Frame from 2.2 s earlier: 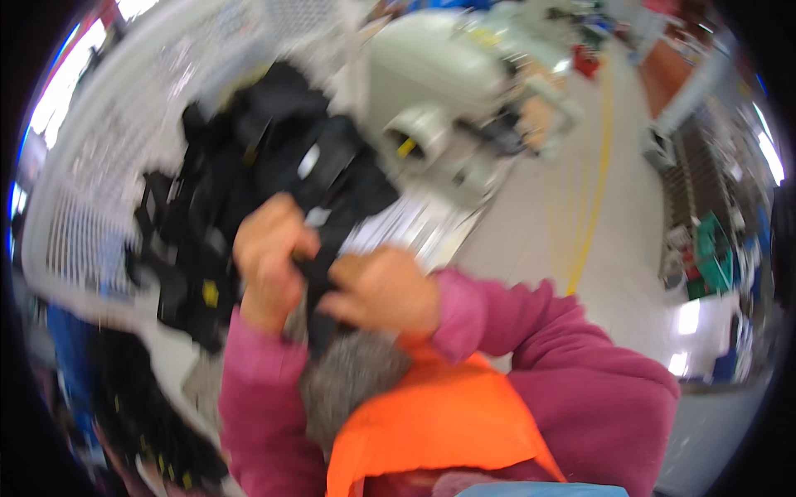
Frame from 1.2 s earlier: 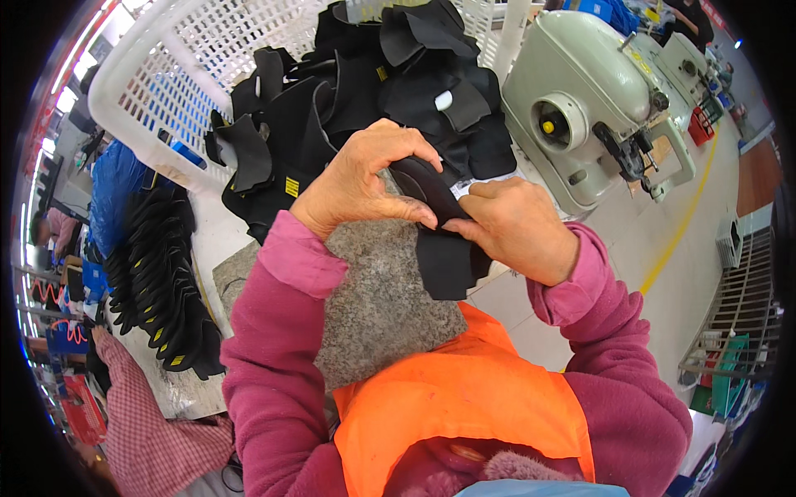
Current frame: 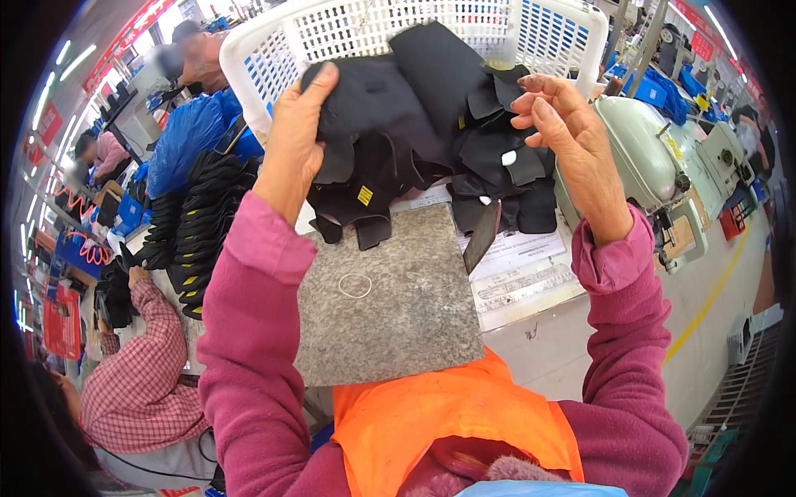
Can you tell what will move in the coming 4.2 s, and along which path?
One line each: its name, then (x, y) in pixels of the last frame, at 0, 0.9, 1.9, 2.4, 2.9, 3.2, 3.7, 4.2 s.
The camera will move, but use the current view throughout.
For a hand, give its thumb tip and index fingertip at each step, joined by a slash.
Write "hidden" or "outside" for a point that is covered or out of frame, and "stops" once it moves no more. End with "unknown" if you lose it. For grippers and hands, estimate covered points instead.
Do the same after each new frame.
black shoe upper with white padding and yellow label: hidden (337, 494) (276, 478) (295, 463) (292, 433) (288, 428) (278, 417) (293, 428)
left hand: (328, 68)/(336, 64) outside (290, 496)/(282, 489) (293, 462)/(276, 464) (297, 449)/(285, 455) (281, 454)/(285, 434) (272, 408)/(266, 395) (279, 412)/(281, 402)
right hand: (535, 102)/(523, 86) (302, 348)/(299, 349) (311, 461)/(280, 459) (288, 428)/(273, 432) (277, 393)/(270, 389) (282, 384)/(274, 380) (277, 402)/(261, 396) (290, 410)/(271, 406)

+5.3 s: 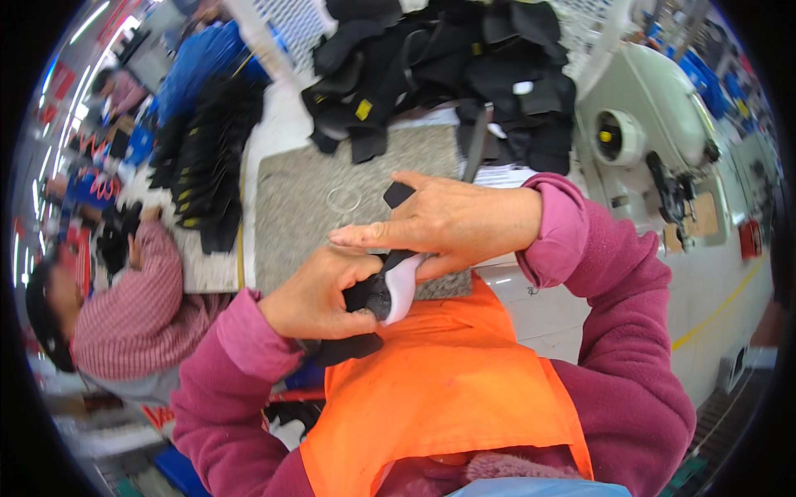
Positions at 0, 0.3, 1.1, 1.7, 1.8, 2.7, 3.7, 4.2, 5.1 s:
black shoe upper with white padding and yellow label: (379, 288) (397, 147) (489, 129) (486, 135) (483, 134) (491, 148) (489, 162) (478, 158) (481, 158)
left hand: (375, 312)/(381, 295) (400, 118)/(415, 80) (461, 153)/(481, 140) (489, 74)/(469, 87) (470, 74)/(452, 91) (459, 96)/(458, 119) (464, 106)/(455, 128) (448, 103)/(448, 127) (463, 117)/(457, 136)
right hand: (421, 271)/(330, 233) (458, 160)/(376, 71) (501, 154)/(508, 128) (523, 159)/(527, 149) (520, 164)/(526, 156) (507, 179)/(515, 161) (502, 193)/(513, 184) (503, 192)/(506, 189) (489, 207)/(505, 204)

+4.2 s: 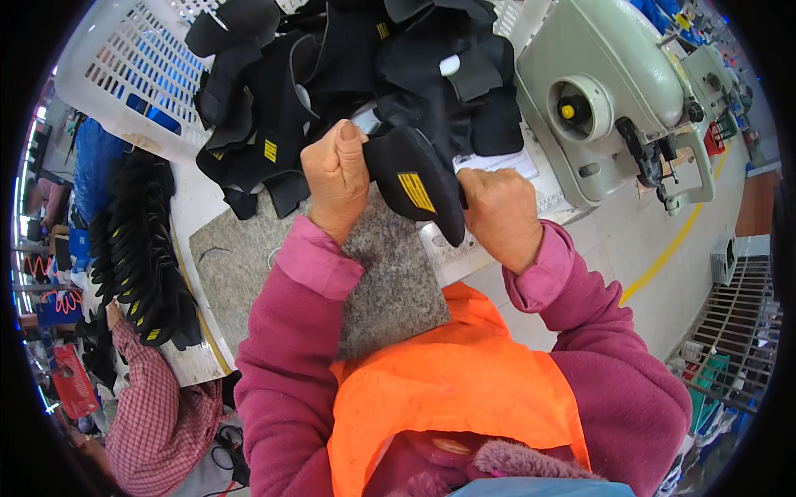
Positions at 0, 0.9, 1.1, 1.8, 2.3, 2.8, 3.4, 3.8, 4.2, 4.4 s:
black shoe upper with white padding and yellow label: (417, 176) (420, 173) (414, 164) (425, 181) (420, 187) (412, 188) (419, 194) (425, 186) (420, 177) (419, 175)
left hand: (363, 127)/(371, 149) (386, 133)/(385, 150) (362, 129)/(381, 141) (409, 228)/(386, 194) (390, 191)/(372, 183) (399, 220)/(385, 214) (393, 169)/(385, 169) (393, 122)/(379, 150) (413, 101)/(385, 142) (395, 99)/(372, 142)
right hand: (456, 201)/(459, 197) (445, 226)/(462, 217) (463, 207)/(485, 204) (455, 184)/(426, 116) (443, 176)/(459, 131) (453, 156)/(468, 123) (454, 181)/(492, 155) (443, 191)/(453, 120) (437, 194)/(442, 114) (439, 191)/(463, 98)

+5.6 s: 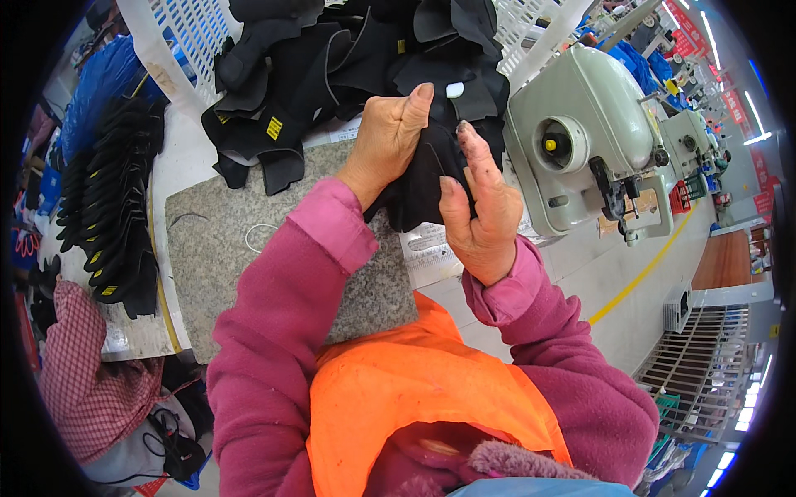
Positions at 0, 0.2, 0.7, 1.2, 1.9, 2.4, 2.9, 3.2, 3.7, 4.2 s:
black shoe upper with white padding and yellow label: (425, 176) (430, 180) (425, 181) (425, 175) (424, 181) (416, 200) (419, 198) (426, 203) (427, 213) (436, 213)
left hand: (428, 87)/(418, 128) (434, 87)/(419, 123) (429, 93)/(420, 131) (439, 92)/(415, 127) (420, 90)/(412, 125) (390, 132)/(400, 162) (395, 138)/(386, 158) (431, 73)/(437, 84) (408, 70)/(415, 129) (415, 77)/(416, 129)
right hand: (444, 181)/(463, 127) (446, 178)/(470, 123) (443, 177)/(472, 118) (444, 187)/(467, 143) (452, 194)/(490, 132) (473, 198)/(478, 168) (453, 212)/(451, 178) (460, 202)/(456, 180) (448, 208)/(449, 180) (457, 230)/(474, 205)

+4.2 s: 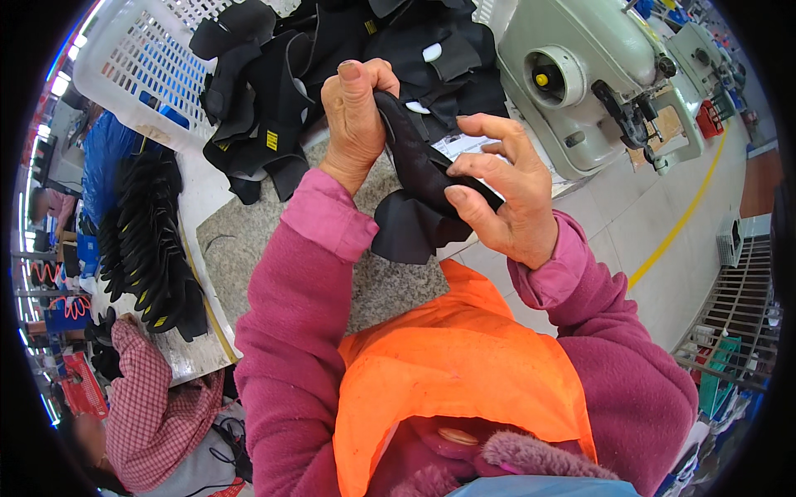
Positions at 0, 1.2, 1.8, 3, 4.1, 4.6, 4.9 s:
black shoe upper with white padding and yellow label: (420, 180) (404, 163) (400, 157) (404, 170) (390, 143) (403, 144) (403, 144)
left hand: (344, 59)/(386, 103) (348, 43)/(382, 97) (361, 48)/(374, 94) (403, 70)/(399, 110) (321, 54)/(383, 65) (377, 86)/(391, 101) (378, 75)/(375, 105)
right hand: (450, 193)/(460, 162) (424, 175)/(441, 188) (423, 173)/(446, 191) (428, 194)/(445, 195) (422, 169)/(442, 154) (420, 172)/(454, 162) (427, 174)/(460, 176)

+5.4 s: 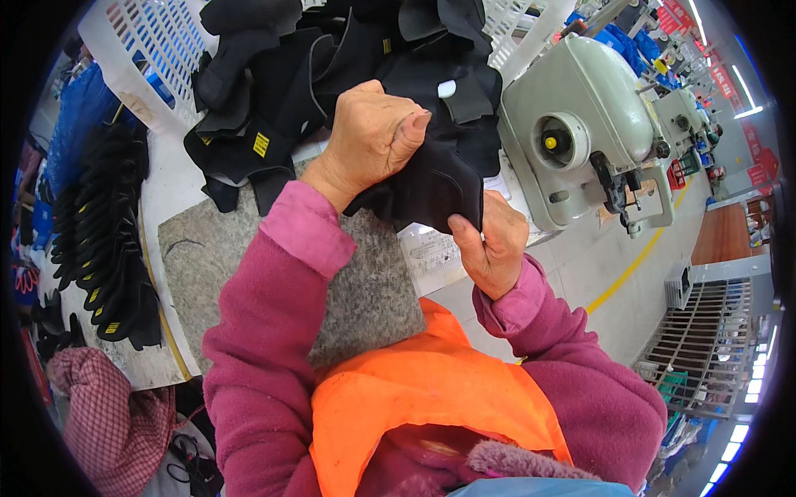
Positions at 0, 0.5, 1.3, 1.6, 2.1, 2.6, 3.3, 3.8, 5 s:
black shoe upper with white padding and yellow label: (433, 184) (426, 186) (423, 186) (422, 191) (416, 173) (401, 173) (423, 212) (421, 214) (428, 224)
left hand: (437, 113)/(403, 134) (421, 117)/(394, 135) (407, 110)/(392, 134) (399, 118)/(392, 132) (370, 103)/(353, 133) (396, 45)/(399, 50) (460, 123)/(433, 131) (461, 132)/(429, 142) (425, 115)/(411, 144)
right hand: (441, 220)/(469, 227) (435, 222)/(460, 223) (438, 215)/(471, 224) (435, 223)/(469, 216) (465, 181)/(487, 187) (405, 139)/(438, 101) (428, 223)/(457, 194) (440, 238)/(441, 240) (452, 217)/(455, 200)

